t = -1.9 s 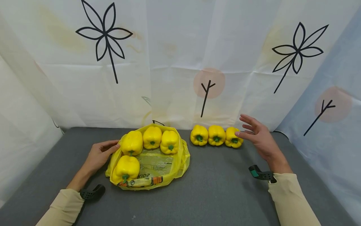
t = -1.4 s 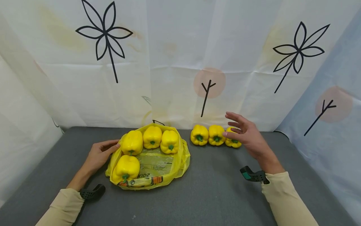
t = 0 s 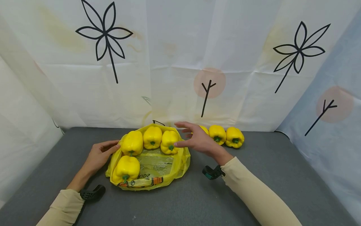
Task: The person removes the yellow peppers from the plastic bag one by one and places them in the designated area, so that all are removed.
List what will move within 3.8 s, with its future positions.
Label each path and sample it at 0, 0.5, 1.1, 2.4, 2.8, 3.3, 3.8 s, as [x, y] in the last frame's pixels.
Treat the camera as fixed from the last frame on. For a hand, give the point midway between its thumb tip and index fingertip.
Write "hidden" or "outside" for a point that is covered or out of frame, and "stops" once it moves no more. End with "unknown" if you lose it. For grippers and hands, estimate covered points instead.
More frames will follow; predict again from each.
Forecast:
yellow bell pepper: [170, 142] [170, 142] [170, 142] [169, 142] [170, 139] [171, 139] [173, 135]

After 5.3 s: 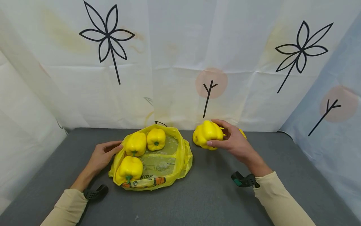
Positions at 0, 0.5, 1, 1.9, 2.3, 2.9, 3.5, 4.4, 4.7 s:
yellow bell pepper: [210, 135] [224, 132] [236, 131] [261, 128] [265, 132] [261, 139] [257, 141] stops
right hand: [209, 131] [223, 128] [236, 126] [263, 123] [267, 127] [262, 134] [258, 136] stops

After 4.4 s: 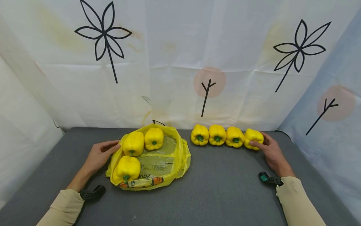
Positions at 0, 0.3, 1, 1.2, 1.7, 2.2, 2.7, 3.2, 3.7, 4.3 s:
right hand: [254, 136] [254, 135] [254, 135] [254, 136] [254, 136] [253, 136] [253, 136] [255, 136] [261, 131] [261, 124]

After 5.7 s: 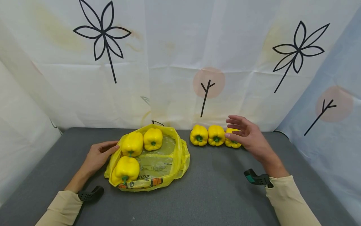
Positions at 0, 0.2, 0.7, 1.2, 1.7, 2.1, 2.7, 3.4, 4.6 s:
right hand: [227, 126] [222, 127] [209, 128] [196, 128] [182, 129] [171, 131] [156, 135] [143, 146] [131, 165]

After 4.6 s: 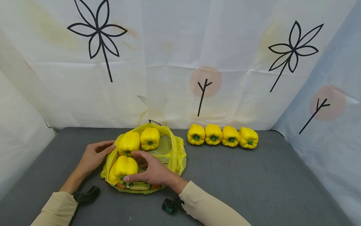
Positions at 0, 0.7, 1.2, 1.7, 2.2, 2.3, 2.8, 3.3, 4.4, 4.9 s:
yellow bell pepper: [125, 169] [125, 169] [125, 169] [125, 169] [127, 166] [128, 166] [136, 156] [153, 153] [196, 141] [201, 142]
right hand: [127, 165] [126, 167] [126, 167] [127, 167] [128, 164] [129, 162] [138, 152] [155, 150] [198, 139] [203, 139]

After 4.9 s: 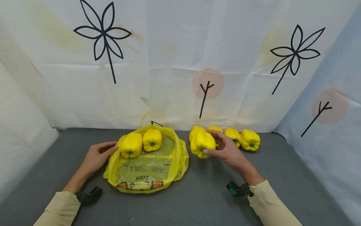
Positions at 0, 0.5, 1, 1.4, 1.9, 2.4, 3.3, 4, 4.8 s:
yellow bell pepper: [202, 144] [202, 149] [200, 153] stops
right hand: [204, 140] [203, 145] [202, 149] [201, 152] [202, 152] [201, 152] [202, 152] [204, 150] [207, 144]

